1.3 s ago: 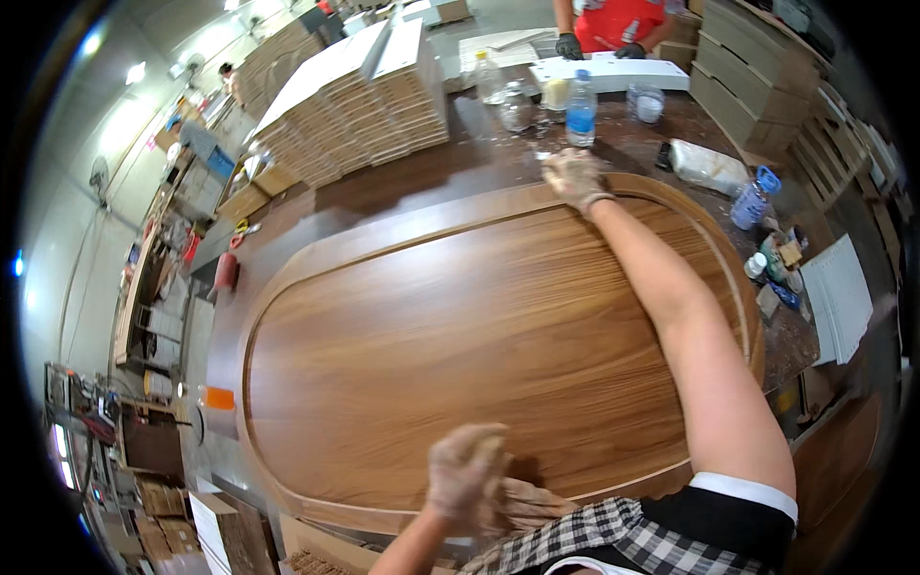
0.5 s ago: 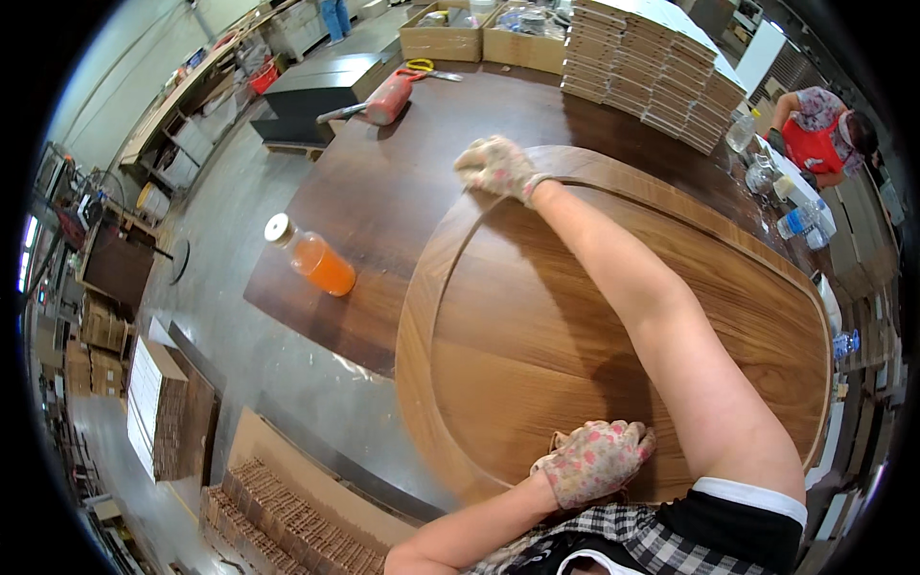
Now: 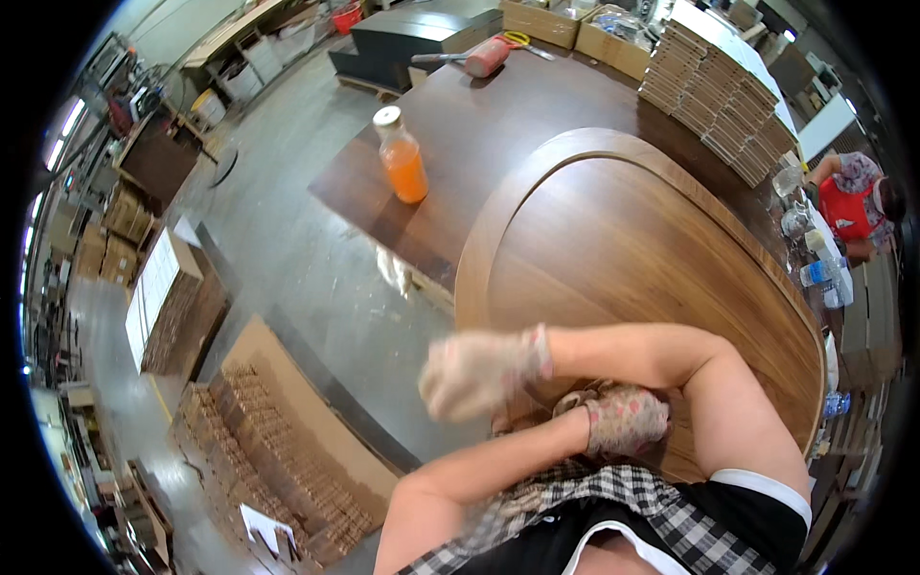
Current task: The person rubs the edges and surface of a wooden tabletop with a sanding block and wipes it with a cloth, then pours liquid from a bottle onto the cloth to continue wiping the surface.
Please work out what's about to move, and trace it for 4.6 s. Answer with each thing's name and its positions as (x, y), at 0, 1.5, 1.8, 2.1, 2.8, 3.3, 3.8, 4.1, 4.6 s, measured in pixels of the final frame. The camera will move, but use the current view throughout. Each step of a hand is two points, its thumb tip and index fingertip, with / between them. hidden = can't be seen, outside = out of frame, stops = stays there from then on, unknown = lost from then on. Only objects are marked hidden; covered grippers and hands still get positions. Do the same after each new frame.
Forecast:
oval wooden tabletop: (640, 287) (640, 287) (640, 287) (640, 287) (640, 287) (761, 415) (712, 381) (704, 376) (720, 365)
stained beige cloth: (604, 410) (607, 487) (632, 491) (666, 504) (695, 524) (681, 534) (608, 508) (608, 505) (596, 486)
gray sanding block: hidden hidden (758, 522) (732, 500) (774, 486) hidden hidden hidden hidden
left hand: (644, 446)/(652, 438) (615, 448)/(620, 432) (668, 448)/(669, 448) (697, 478)/(704, 472) (719, 492)/(714, 488) (690, 530)/(690, 514) (609, 463)/(610, 467) (606, 454)/(605, 463) (603, 442)/(602, 449)
right hand: (451, 396)/(450, 390) (629, 479)/(640, 468) (753, 510)/(758, 508) (721, 498)/(735, 492) (773, 478)/(786, 473) (782, 484)/(780, 475) (779, 478)/(782, 469) (782, 478)/(782, 470) (775, 481)/(773, 478)

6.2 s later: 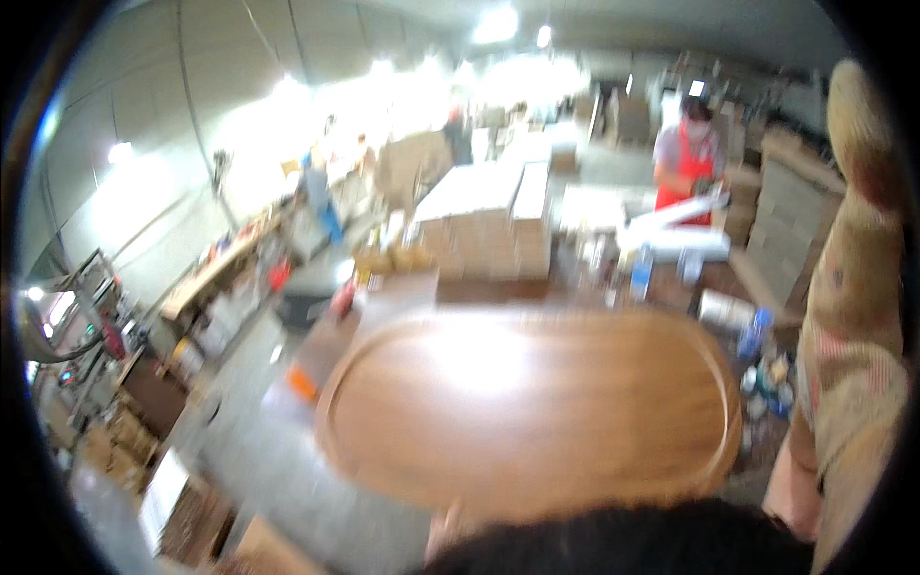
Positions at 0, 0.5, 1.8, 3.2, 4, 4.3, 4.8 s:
stained beige cloth: hidden (481, 556) (584, 439) (577, 442) (575, 466) (568, 443) (584, 470)
bottle of orange liquid: (296, 379) (296, 379) (296, 379) (395, 397) (502, 449) (486, 444) (416, 445)
left hand: (469, 520)/(473, 525) (474, 535)/(478, 531) (447, 452)/(445, 441) (396, 409)/(398, 388) (486, 464)/(497, 430) (493, 468)/(478, 429) (442, 461)/(418, 439)
right hand: (754, 18)/outside (674, 62)/(668, 8) (589, 451)/(589, 423) (582, 437)/(582, 424) (577, 449)/(569, 433) (567, 433)/(559, 424) (564, 492)/(552, 486)

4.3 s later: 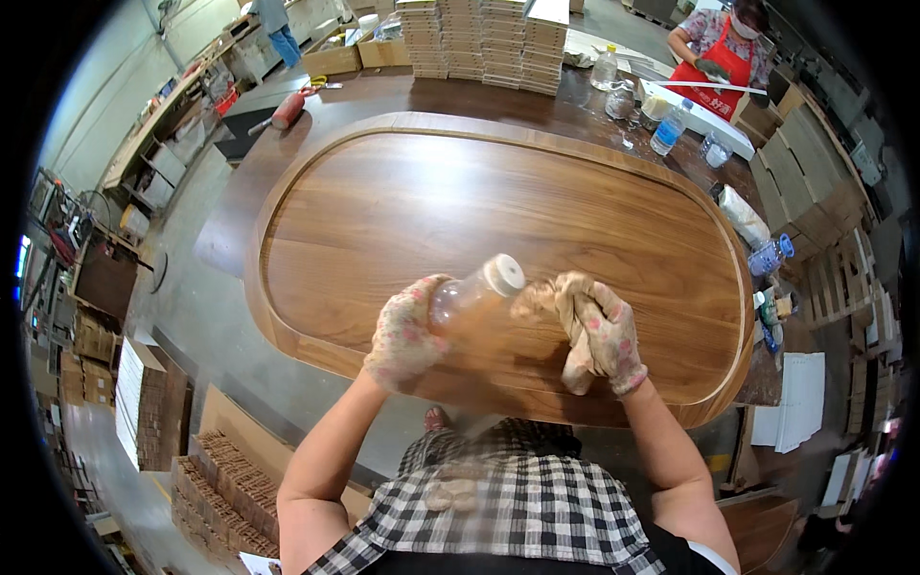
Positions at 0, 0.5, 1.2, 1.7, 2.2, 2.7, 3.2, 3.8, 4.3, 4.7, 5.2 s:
stained beige cloth: (575, 316) (584, 352) (499, 284) (676, 252) (501, 266) (536, 213) (577, 211) (389, 187) (501, 308) (655, 393) (633, 404)
bottle of orange liquid: (463, 305) (353, 305) (283, 337) (234, 404) (210, 309) (227, 222) (226, 211) stops
left hand: (469, 338)/(450, 279) (399, 332)/(363, 291) (294, 346)/(264, 318) (241, 393)/(219, 386) (228, 305)/(206, 303) (248, 224)/(227, 220) (244, 250)/(242, 245) (274, 254)/(269, 226) (266, 245)/(260, 222) (273, 233)/(268, 208) (367, 255)/(378, 233)
right hand: (575, 302)/(566, 286) (554, 376)/(542, 367) (461, 278)/(463, 269) (664, 225)/(669, 218) (481, 278)/(468, 262) (511, 193)/(523, 183) (561, 194)/(567, 182) (365, 187)/(372, 181) (471, 288)/(478, 273) (646, 378)/(665, 363) (617, 398)/(630, 378)

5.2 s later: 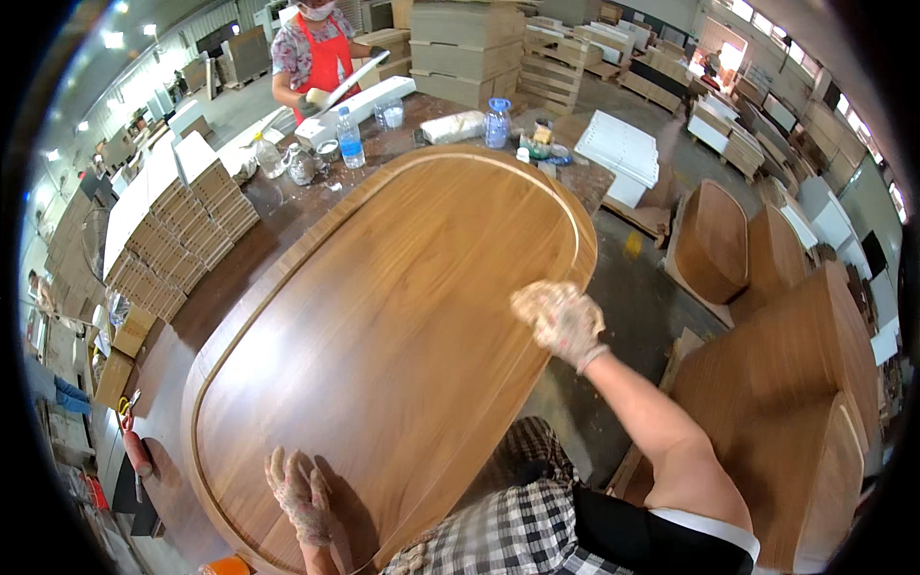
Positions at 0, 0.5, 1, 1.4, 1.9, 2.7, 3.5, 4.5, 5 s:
stained beige cloth: (549, 309) (447, 206) (399, 203) (514, 202) (532, 247) (530, 261) (501, 235) (481, 233) (482, 243)
left hand: (311, 474)/(295, 454) (353, 404)/(333, 382) (351, 390)/(334, 368) (354, 381)/(336, 363) (350, 376)/(334, 358) (523, 267)/(510, 239) (489, 233)/(482, 221) (470, 232)/(461, 223) (468, 241)/(459, 229)
right hand: (537, 321)/(526, 303) (414, 208)/(415, 198) (370, 215)/(371, 215) (495, 208)/(496, 200) (502, 271)/(489, 262) (533, 193)/(524, 188) (530, 189)/(524, 188) (672, 266)/(639, 307) (693, 180)/(695, 211)

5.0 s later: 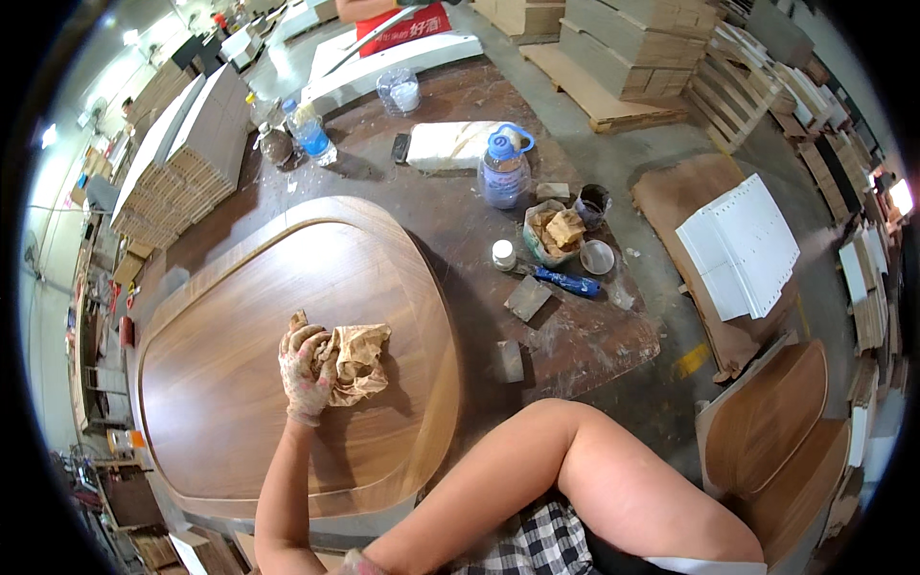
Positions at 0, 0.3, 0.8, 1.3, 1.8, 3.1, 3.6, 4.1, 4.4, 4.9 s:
stained beige cloth: (349, 362) (354, 362) (353, 371) (356, 373) (361, 370) (359, 364) (365, 353) (316, 369) (309, 375) (308, 374)
tan sponge: (565, 229) (565, 229) (565, 229) (521, 239) (451, 262) (471, 367) (476, 463) (426, 504) (444, 472) (370, 529)
left hand: (332, 354)/(326, 336) (333, 357)/(326, 339) (334, 361)/(329, 345) (337, 364)/(332, 345) (345, 362)/(336, 344) (336, 356)/(330, 338) (339, 344)/(334, 328) (294, 365)/(287, 350) (283, 374)/(274, 357) (282, 374)/(274, 357)
right hand: outside (333, 564)/(302, 552) (575, 244)/(578, 221) (506, 248)/(512, 211) (449, 277)/(440, 240) (477, 382)/(460, 350) (480, 466)/(468, 438) (424, 509)/(425, 491) (434, 484)/(436, 467) (378, 532)/(373, 518)

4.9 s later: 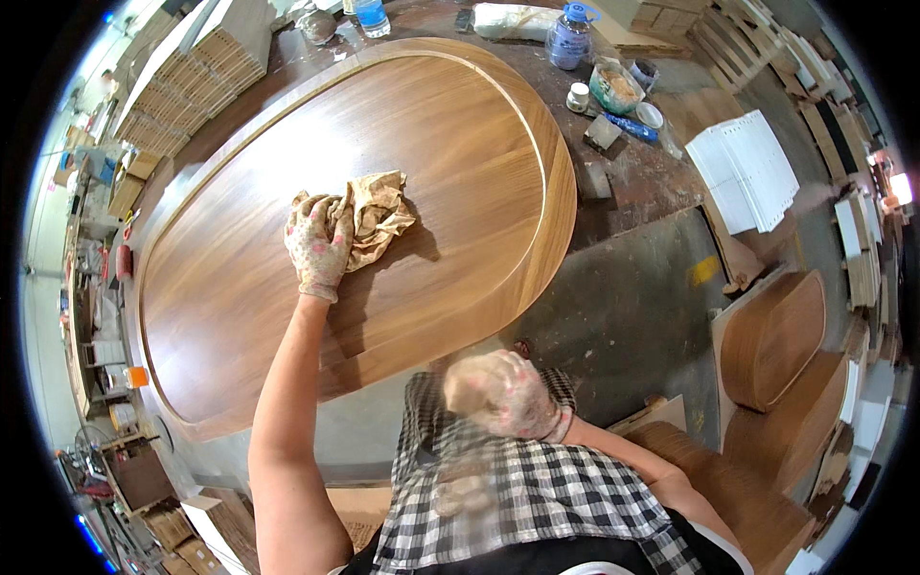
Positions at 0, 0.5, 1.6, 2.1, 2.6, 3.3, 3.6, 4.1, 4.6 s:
stained beige cloth: (371, 216) (393, 232) (384, 230) (392, 226) (319, 283) (369, 185) (511, 57) (574, 200) (401, 381)
tan sponge: (466, 385) (438, 385) (538, 315) (479, 341) (401, 381) (435, 404) (521, 390) (554, 391) (492, 422)
left hand: (338, 218)/(331, 197) (368, 223)/(364, 202) (363, 220)/(358, 200) (369, 218)/(367, 199) (301, 267)/(302, 251) (349, 165)/(356, 169) (485, 47)/(482, 41) (569, 186)/(572, 169) (404, 404)/(429, 389)
right hand: (477, 388)/(477, 359) (436, 388)/(452, 368) (520, 322)/(544, 301) (454, 351)/(470, 338) (382, 382)/(396, 378) (423, 409)/(454, 394) (508, 393)/(535, 384) (545, 392)/(565, 382) (478, 428)/(517, 414)

